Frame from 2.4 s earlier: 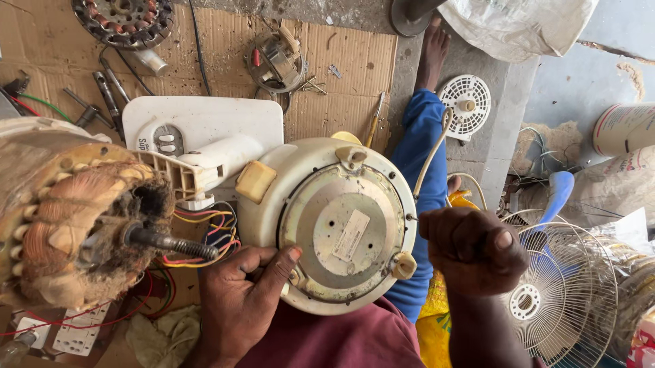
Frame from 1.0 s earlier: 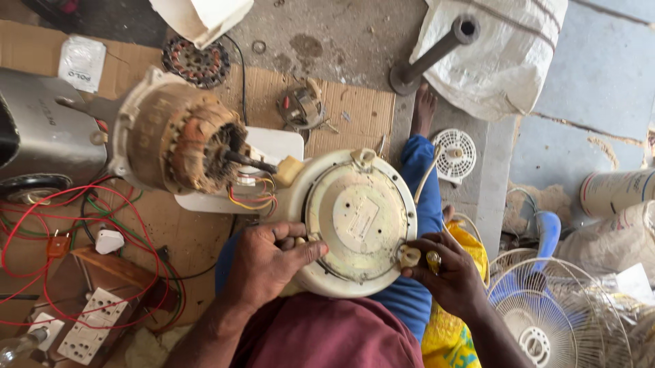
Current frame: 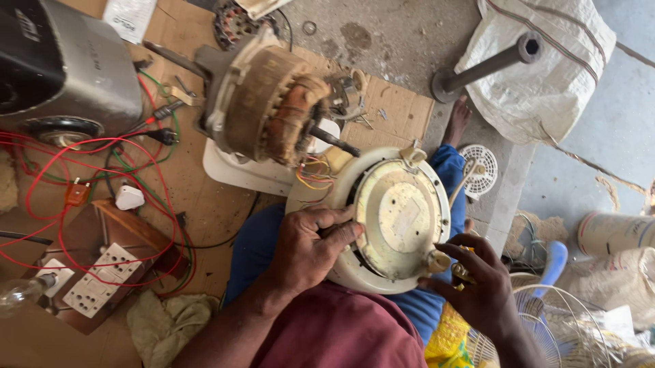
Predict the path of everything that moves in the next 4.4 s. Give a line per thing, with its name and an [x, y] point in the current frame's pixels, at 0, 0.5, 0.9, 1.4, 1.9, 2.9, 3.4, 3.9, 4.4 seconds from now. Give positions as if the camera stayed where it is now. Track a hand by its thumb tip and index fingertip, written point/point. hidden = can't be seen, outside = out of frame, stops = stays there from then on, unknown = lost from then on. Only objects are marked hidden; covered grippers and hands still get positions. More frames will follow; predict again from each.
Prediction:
cream mixer grinder housing: [368, 220] [338, 223] [331, 222] [335, 217] [340, 211] [360, 210] [360, 216] [350, 222] [359, 217]
round metal base plate: [401, 217] [394, 204] [390, 202] [392, 199] [398, 213] [402, 213] [403, 214] [401, 213] [404, 207]
small yellow screwdriver: [461, 273] [379, 231] [381, 232] [385, 237] [425, 247] [468, 272] [467, 267] stops
left hand: [359, 230]/[356, 216] [357, 233]/[355, 208] [352, 230]/[349, 203] [351, 229]/[352, 208] [350, 225]/[352, 212] [351, 226]/[351, 210] [353, 228]/[352, 226] [352, 227]/[350, 226] [353, 252]/[348, 215]
right hand: [423, 282]/[437, 244] [365, 261]/[368, 179] [370, 258]/[366, 169] [373, 262]/[368, 180] [391, 265]/[406, 201] [437, 269]/[447, 248] [437, 275]/[443, 250] [440, 274]/[446, 243] [439, 269]/[448, 240]

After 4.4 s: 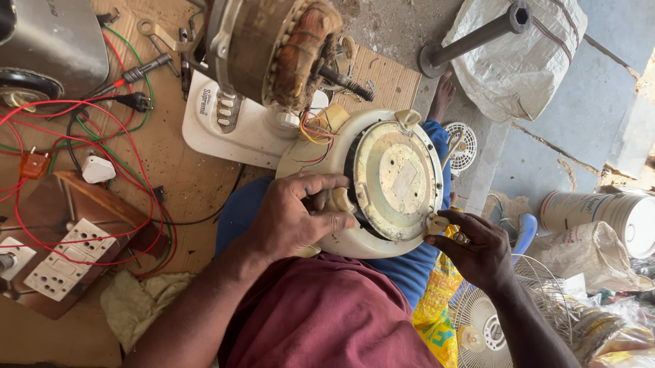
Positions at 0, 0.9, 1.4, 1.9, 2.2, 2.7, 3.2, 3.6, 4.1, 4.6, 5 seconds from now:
cream mixer grinder housing: [358, 184] [368, 183] [372, 185] [372, 188] [371, 189] [369, 188] [369, 190] [369, 189] [368, 189] [358, 183] [359, 193]
small yellow screwdriver: [462, 238] [462, 240] [462, 241] [456, 238] [507, 208] [496, 184] [494, 187] [490, 191] [462, 189] [452, 176] [459, 184]
left hand: [352, 219]/[346, 183] [350, 217]/[343, 181] [351, 216]/[345, 179] [364, 196]/[353, 195] [358, 198]/[345, 194] [355, 200]/[342, 196] [354, 201]/[342, 196] [356, 201]/[342, 195] [354, 201]/[339, 195] [346, 204]/[334, 196] [346, 207]/[334, 202]
right hand: [431, 241]/[440, 213] [429, 244]/[440, 214] [427, 244]/[438, 216] [428, 252]/[432, 226] [519, 210]/[549, 170] [497, 188]/[541, 164] [488, 190]/[532, 170] [478, 192]/[512, 181] [527, 185]/[499, 193] [523, 193]/[493, 215] [532, 196]/[506, 219]

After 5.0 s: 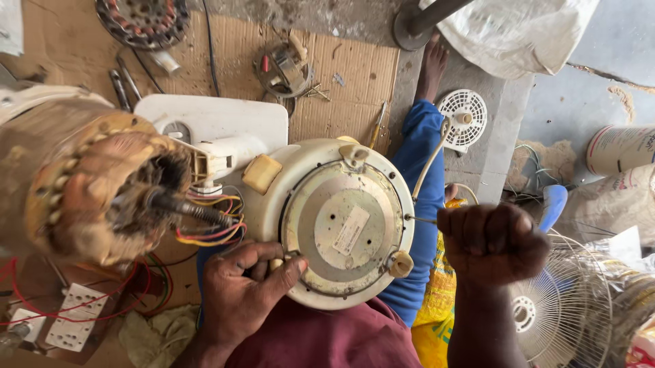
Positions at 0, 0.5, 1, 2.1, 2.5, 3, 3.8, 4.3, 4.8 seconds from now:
cream mixer grinder housing: [327, 222] [336, 217] [315, 224] [337, 225] [337, 225] [332, 244] [319, 215] [334, 218] [334, 218]
round metal base plate: [346, 229] [348, 228] [348, 228] [348, 228] [348, 228] [351, 299] [341, 222] [361, 224] [361, 224]
small yellow screwdriver: [432, 220] [500, 251] [231, 346] hidden hidden [139, 214] stops
long green-handled screwdriver: [378, 128] [378, 128] hidden [388, 124] [387, 126] [410, 121] outside outside [624, 282]
left hand: [299, 263]/[287, 256] [260, 292]/[263, 288] [224, 358]/[229, 359] [139, 217]/[127, 224] [292, 353]/[307, 322] [379, 299]/[382, 205] [355, 208]/[346, 130] [511, 287]/[494, 271] [581, 315]/[567, 345]
right hand: [531, 227]/[498, 252] [548, 249]/[540, 218] [348, 322]/[336, 289] [359, 143]/[365, 140] [367, 150]/[378, 143] [402, 123]/[406, 119] outside outside outside

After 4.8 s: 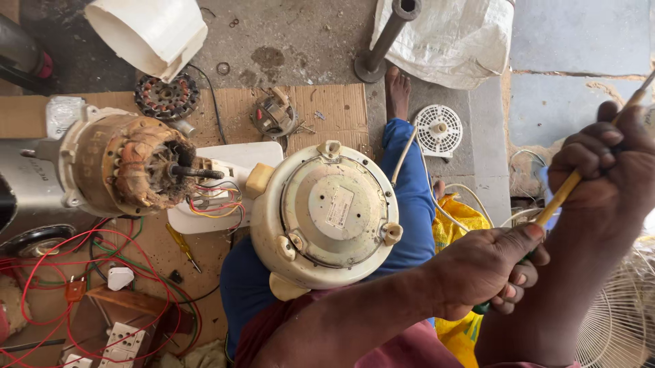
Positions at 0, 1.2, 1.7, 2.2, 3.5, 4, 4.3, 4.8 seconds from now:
cream mixer grinder housing: [322, 218] [322, 218] [322, 218] [322, 218] [322, 218] [341, 212] stops
round metal base plate: [336, 208] [336, 208] [336, 208] [336, 208] [336, 208] [336, 208] [355, 208] [357, 206]
long green-handled screwdriver: [561, 194] [461, 207] hidden hidden [399, 299] stops
dark metal-tipped hand tool: [177, 159] [177, 159] [177, 159] [190, 157] [210, 312] hidden hidden hidden
left hand: [531, 228]/[535, 263] [450, 265]/[426, 256] [136, 216]/[145, 214] [168, 149]/[162, 152] [227, 313]/[215, 313] [271, 274]/[258, 255] [328, 260]/[314, 227] [321, 258]/[313, 235]
right hand: [642, 111]/[611, 114] [537, 171]/[502, 149] [481, 179]/[471, 171] [507, 245]/[508, 233] [412, 308]/[405, 292] [411, 258]/[413, 222] [410, 249]/[412, 225] [408, 251]/[409, 226]

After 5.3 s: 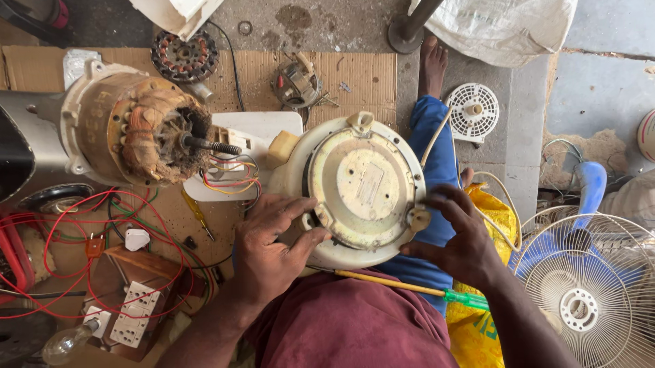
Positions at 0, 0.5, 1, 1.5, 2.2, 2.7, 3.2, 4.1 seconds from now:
cream mixer grinder housing: [348, 194] [341, 177] [342, 178] [341, 175] [353, 156] [359, 154] [364, 159] [362, 139]
round metal base plate: [365, 186] [381, 148] [438, 135] [445, 138] [414, 140] [416, 136] [415, 142] [420, 145]
left hand: [328, 233]/[313, 199] [359, 188]/[342, 153] [383, 159]/[384, 114] [393, 157]/[392, 110] [376, 163]/[359, 113] [383, 156]/[369, 108] [387, 162]/[370, 115] [384, 144]/[370, 106]
right hand: [403, 249]/[417, 199] [402, 209]/[424, 171] [438, 180]/[446, 167] [445, 178]/[450, 168] [431, 185]/[443, 162] [436, 182]/[443, 157] [441, 186]/[445, 158] [448, 181]/[450, 148]

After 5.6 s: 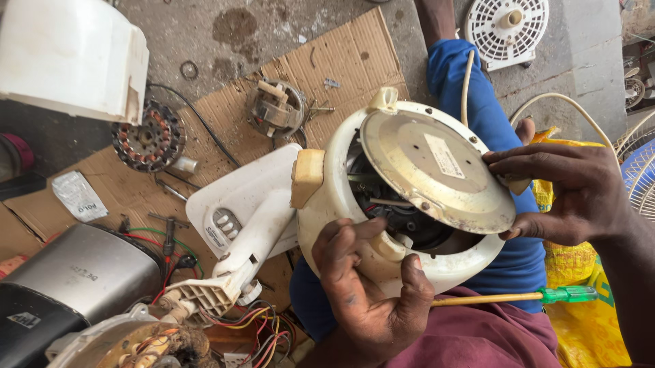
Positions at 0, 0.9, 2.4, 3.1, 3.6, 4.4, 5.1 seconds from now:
cream mixer grinder housing: [399, 199] [416, 212] [401, 259] [348, 276] [338, 274] [369, 276] [406, 261]
round metal base plate: [438, 169] [441, 181] [439, 191] [421, 193] [422, 188] [415, 221] [438, 214]
left hand: [413, 258]/[346, 224] [409, 266]/[327, 253] [413, 253]/[388, 246] [394, 258]/[371, 257] [389, 260]/[365, 260] [361, 249]/[343, 223] [378, 238]/[364, 227]
right hand: [507, 235]/[500, 164] [503, 249]/[499, 178] [471, 236]/[460, 182] [469, 207]/[433, 179] [471, 216]/[434, 178] [469, 288]/[426, 227] [526, 193]/[497, 150]

